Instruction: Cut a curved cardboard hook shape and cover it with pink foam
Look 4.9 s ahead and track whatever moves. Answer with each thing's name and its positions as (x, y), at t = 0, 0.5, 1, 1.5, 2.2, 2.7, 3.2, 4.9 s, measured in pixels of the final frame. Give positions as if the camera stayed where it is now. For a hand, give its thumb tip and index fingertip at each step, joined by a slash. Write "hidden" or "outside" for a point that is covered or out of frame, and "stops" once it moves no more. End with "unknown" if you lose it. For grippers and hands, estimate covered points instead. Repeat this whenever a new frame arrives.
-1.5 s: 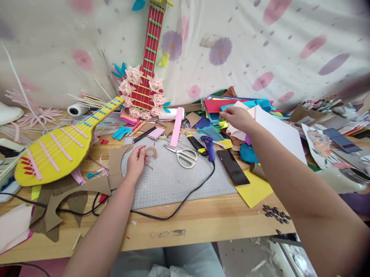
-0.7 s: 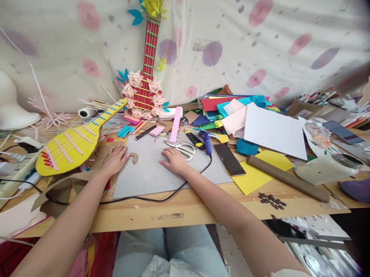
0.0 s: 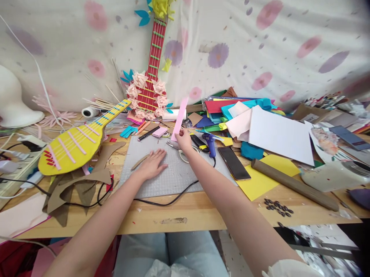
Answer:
curved cardboard hook: (140, 162) (166, 161) (164, 162) (164, 167) (161, 161) (171, 165) hidden (168, 154)
folded pink sheet: (180, 119) (167, 125) (162, 127) (169, 124) (147, 134) (154, 137) (159, 144) hidden
left hand: (167, 165)/(169, 154) (162, 160)/(160, 155) (157, 160)/(160, 158) (163, 150)/(158, 141) (151, 146)/(149, 145) (156, 150)/(156, 147) (165, 151)/(164, 150) unknown
right hand: (176, 135)/(177, 132) (177, 148)/(175, 147) (172, 151)/(172, 147) (168, 153)/(168, 153) (166, 160)/(166, 159) (174, 154)/(172, 151) (167, 152)/(169, 150) (168, 151)/(170, 145)

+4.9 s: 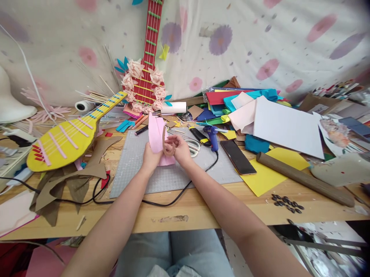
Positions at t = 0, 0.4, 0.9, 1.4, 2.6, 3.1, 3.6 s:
curved cardboard hook: (166, 148) (164, 151) (158, 157) (157, 147) (157, 157) stops
right hand: (166, 144)/(169, 139) (167, 152)/(163, 144) (163, 155)/(160, 152) (159, 166)/(156, 148) (175, 147)/(175, 135) (177, 148)/(169, 142) (167, 153)/(167, 141)

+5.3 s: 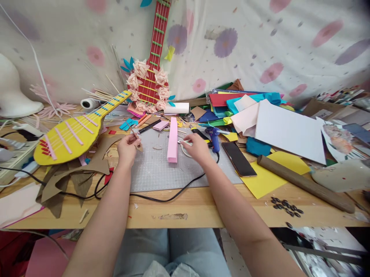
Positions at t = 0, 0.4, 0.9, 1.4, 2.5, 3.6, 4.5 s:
curved cardboard hook: (138, 142) (151, 147) (153, 150) (154, 149) (151, 148) (155, 147) (154, 146)
blue hot glue gun: (213, 138) (214, 134) (198, 129) (182, 142) (220, 102) (175, 149) (175, 150)
light blue paper piece: hidden hidden (215, 122) (215, 122) (207, 111) (210, 121) (210, 121)
left hand: (141, 139)/(139, 133) (154, 142)/(158, 138) (156, 142)/(160, 140) (157, 144)/(161, 144) (154, 143)/(158, 141) (159, 142)/(159, 138) (158, 141)/(159, 138)
right hand: (183, 142)/(184, 142) (208, 136)/(217, 136) (194, 137)/(193, 135) (179, 147)/(178, 149) (212, 107)/(214, 105) (170, 156)/(171, 153) (170, 157)/(170, 156)

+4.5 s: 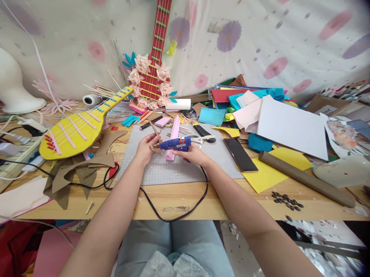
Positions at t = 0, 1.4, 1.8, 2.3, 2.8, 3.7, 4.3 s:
curved cardboard hook: (156, 142) (157, 145) (158, 144) (157, 145) (165, 147) (177, 145) (175, 147)
blue hot glue gun: (177, 145) (183, 141) (181, 143) (184, 141) (190, 136) (200, 127) (199, 127)
left hand: (161, 136)/(161, 133) (162, 138)/(165, 137) (163, 139)/(166, 140) (163, 141)/(166, 140) (164, 143)/(165, 141) (163, 138)/(161, 135) (169, 147)/(169, 144)
right hand: (172, 152)/(173, 151) (178, 149)/(180, 147) (177, 150)/(179, 150) (180, 149)/(183, 148) unknown

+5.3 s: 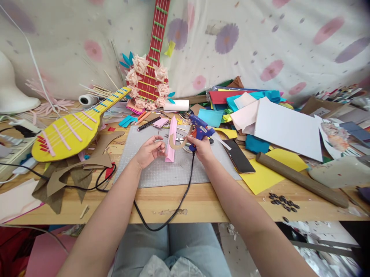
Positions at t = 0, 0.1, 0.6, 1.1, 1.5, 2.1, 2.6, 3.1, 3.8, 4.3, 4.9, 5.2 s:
curved cardboard hook: (176, 145) (176, 145) (176, 145) (176, 145) (176, 145) (171, 155) (166, 154) (157, 146) (159, 148) (160, 148) stops
blue hot glue gun: (201, 129) (201, 129) (201, 129) (201, 129) (201, 129) (192, 131) (188, 132) (190, 139) (185, 142) (188, 140) (192, 136) (194, 134)
left hand: (163, 144)/(162, 139) (163, 143)/(161, 139) (163, 142)/(162, 135) (161, 143)/(163, 136) (161, 144)/(162, 131) (172, 150)/(177, 153) (170, 151)/(175, 155) (159, 145)/(164, 145) (160, 146)/(165, 147) (161, 147)/(165, 149) (162, 150)/(165, 152) (163, 150)/(165, 152)
right hand: (188, 136)/(192, 133) (188, 136)/(192, 133) (188, 136)/(192, 132) (188, 136)/(193, 133) (188, 136)/(192, 132) (179, 141)/(182, 137) (176, 143)/(180, 139) (186, 144)/(190, 149) (181, 150)/(183, 151) (183, 147)/(187, 149) (186, 141)/(191, 145) (188, 139)/(191, 144)

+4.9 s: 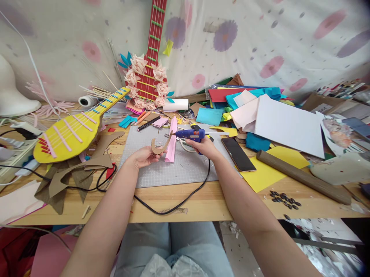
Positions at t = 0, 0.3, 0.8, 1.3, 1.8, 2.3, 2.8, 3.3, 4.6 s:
blue hot glue gun: (191, 135) (193, 133) (194, 133) (191, 136) (187, 140) (185, 143) (186, 140) (184, 143) (179, 144)
right hand: (186, 141)/(190, 144) (187, 138)/(191, 143) (188, 138)/(191, 142) (185, 142)/(188, 143) (183, 148)/(187, 148) (181, 151)/(185, 149) (181, 146)/(183, 146) (180, 150)/(181, 148) (174, 152)/(172, 148)

